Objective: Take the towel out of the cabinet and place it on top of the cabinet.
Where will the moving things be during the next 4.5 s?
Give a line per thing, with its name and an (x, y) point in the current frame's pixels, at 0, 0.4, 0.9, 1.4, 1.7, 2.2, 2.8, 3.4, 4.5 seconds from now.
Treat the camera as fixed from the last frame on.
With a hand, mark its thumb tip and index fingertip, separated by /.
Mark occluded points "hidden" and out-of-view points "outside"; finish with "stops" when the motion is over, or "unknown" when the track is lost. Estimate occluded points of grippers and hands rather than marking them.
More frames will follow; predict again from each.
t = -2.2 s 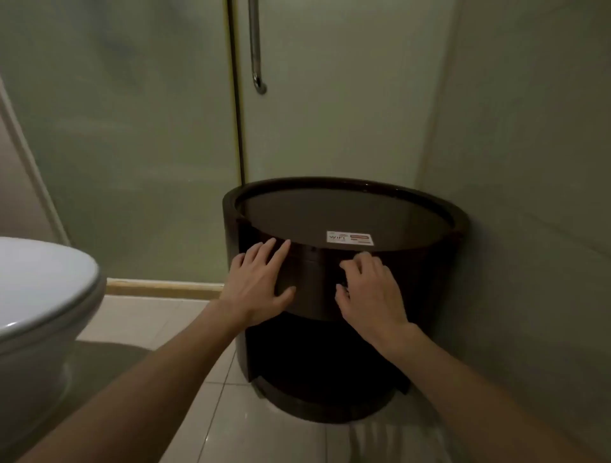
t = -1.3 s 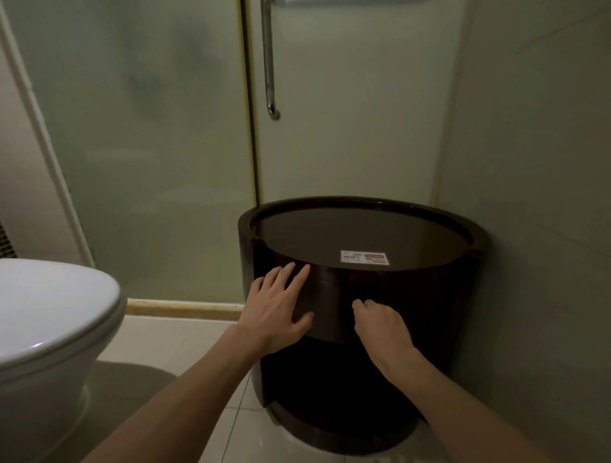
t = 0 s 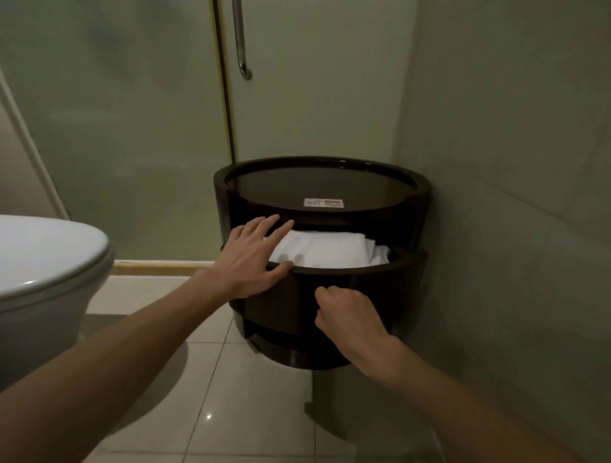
white folded towel: (325, 249) (325, 249) (325, 249) (325, 249) (314, 246) (314, 238) (322, 207) (321, 129) (319, 186)
left hand: (293, 261)/(292, 218) (301, 270)/(304, 228) (293, 243)/(292, 220) (305, 270)/(309, 248) (295, 272)/(313, 248) (305, 251)/(310, 241) (306, 202)/(314, 174) (304, 122)/(310, 99) (303, 245)/(305, 242)
right hand: (319, 302)/(319, 307) (315, 304)/(315, 306) (317, 236)/(312, 230) (326, 274)/(309, 252) (322, 262)/(316, 254) (311, 260)/(317, 234) (329, 198)/(328, 183) (329, 123)/(328, 102) (335, 245)/(332, 241)

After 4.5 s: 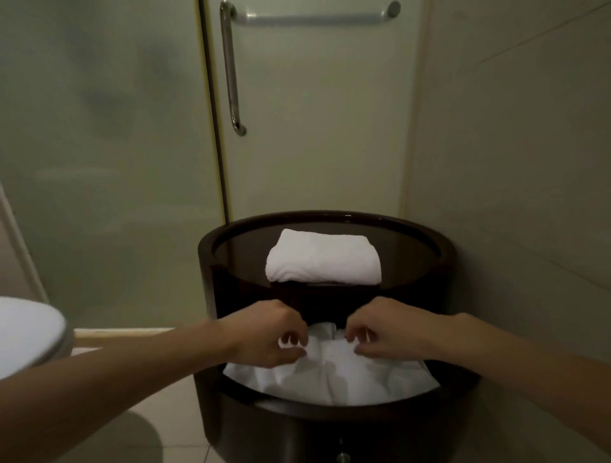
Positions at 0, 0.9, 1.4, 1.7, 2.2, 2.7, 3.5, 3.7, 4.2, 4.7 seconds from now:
white hand towel: (282, 377) (282, 377) (282, 377) (282, 377) (302, 358) (303, 348) (303, 349) (301, 346) (280, 338) (266, 230)
white hand towel: (377, 377) (377, 377) (377, 377) (377, 377) (364, 369) (368, 360) (367, 357) (366, 352) (410, 345) (408, 255)
left hand: (307, 349)/(309, 342) (314, 380)/(330, 350) (292, 356)/(304, 333) unknown
right hand: (350, 347)/(344, 338) (373, 389)/(338, 349) (363, 370)/(341, 345) (362, 369)/(342, 343) (358, 383)/(342, 337) (362, 379)/(352, 339) (362, 361)/(344, 336) (362, 353)/(348, 332) (364, 313)/(348, 302) (389, 172)/(381, 179)

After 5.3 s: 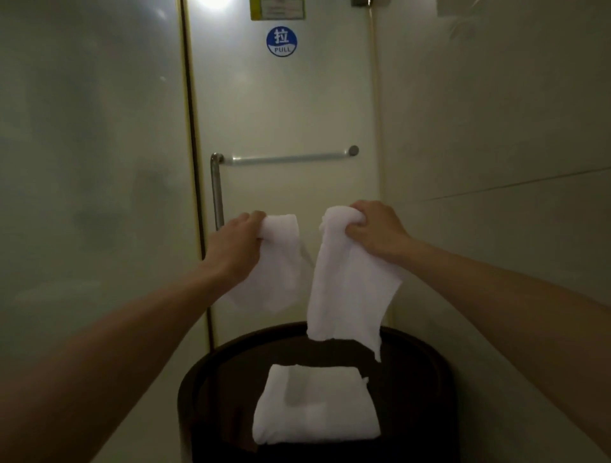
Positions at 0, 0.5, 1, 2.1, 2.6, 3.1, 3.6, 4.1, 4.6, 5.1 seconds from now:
white hand towel: (269, 264) (275, 370) (268, 380) (275, 364) (268, 373) stops
white hand towel: (351, 282) (351, 365) (350, 367) (350, 353) (362, 362) stops
left hand: (256, 232)/(263, 214) (273, 398)/(278, 368) (300, 409)/(294, 361) (294, 390)/(295, 352) outside/(318, 416) outside outside outside/(309, 433) outside/(313, 435) outside/(307, 446)
right hand: (349, 228)/(348, 221) (349, 377)/(338, 352) (349, 400)/(335, 356) (342, 391)/(331, 348) outside/(339, 417) outside outside outside/(336, 435) outside/(333, 438) outside/(336, 444)

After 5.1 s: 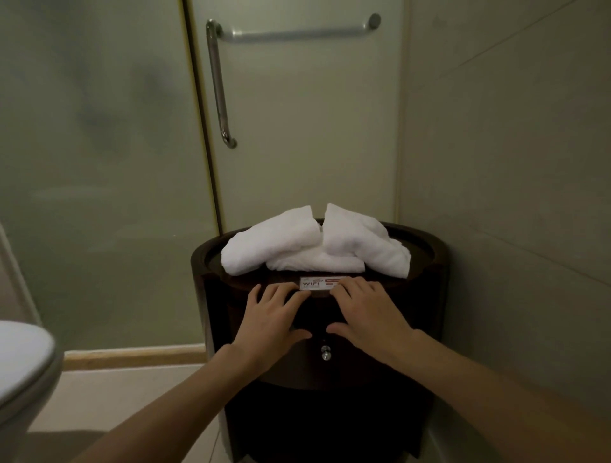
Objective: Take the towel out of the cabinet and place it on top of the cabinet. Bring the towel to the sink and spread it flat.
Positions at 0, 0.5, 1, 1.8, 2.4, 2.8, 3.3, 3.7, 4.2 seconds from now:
white folded towel: (315, 262) (315, 262) (315, 262) (315, 262) (313, 255) (311, 236) (298, 44) outside outside
white hand towel: (270, 240) (270, 240) (270, 240) (270, 240) (271, 233) (262, 211) outside outside outside
white hand towel: (364, 240) (364, 240) (364, 240) (364, 240) (356, 231) (348, 207) (389, 37) outside outside
left hand: (307, 344)/(306, 294) (305, 340)/(304, 294) (307, 339)/(305, 295) (294, 272)/(285, 221) (285, 253)/(296, 221) (276, 226)/(289, 195) (258, 11)/outside outside outside
right hand: (326, 332)/(332, 294) (332, 342)/(339, 301) (332, 340)/(338, 301) (340, 269)/(348, 218) (344, 255)/(332, 228) (348, 232)/(337, 208) outside outside outside

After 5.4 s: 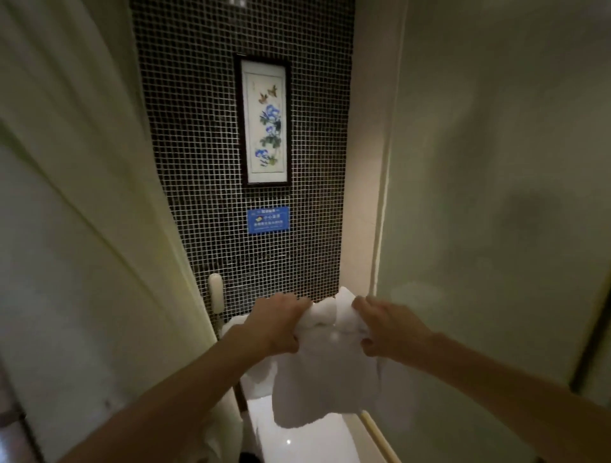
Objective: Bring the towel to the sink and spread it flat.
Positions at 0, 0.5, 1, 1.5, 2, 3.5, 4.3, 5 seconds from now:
white folded towel: (325, 377) (247, 413) outside outside hidden hidden hidden hidden
white hand towel: (258, 348) (168, 406) outside outside hidden hidden hidden hidden
white hand towel: (387, 368) (319, 386) (324, 436) outside outside hidden hidden hidden
left hand: (299, 340)/(307, 306) (211, 380)/(221, 333) (200, 461)/(200, 394) outside unknown
right hand: (361, 339)/(357, 306) (279, 360)/(268, 325) (274, 412)/(247, 368) outside unknown

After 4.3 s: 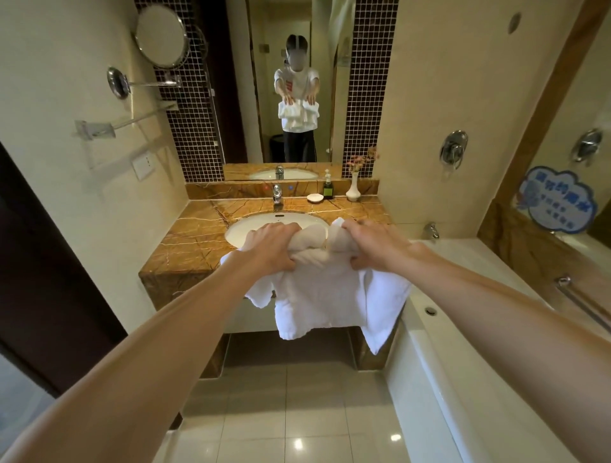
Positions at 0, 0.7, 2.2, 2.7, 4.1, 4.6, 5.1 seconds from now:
white folded towel: (318, 296) (339, 243) (345, 197) (348, 197) (358, 184) (355, 215) (353, 225)
white hand towel: (261, 272) (297, 229) (317, 188) (322, 188) (334, 175) (338, 205) (337, 209)
white hand towel: (380, 291) (385, 242) (376, 200) (377, 199) (380, 185) (375, 207) (374, 211)
left hand: (293, 260)/(300, 234) (322, 217)/(325, 202) (332, 180)/(336, 172) (337, 182)/(339, 174) (347, 178)/(350, 166) (341, 223)/(346, 209) (346, 224)/(349, 210)
right hand: (352, 261)/(346, 228) (362, 219)/(357, 195) (360, 185)/(358, 171) (362, 186)/(360, 173) (374, 176)/(370, 166) (368, 218)/(365, 203) (367, 230)/(365, 217)

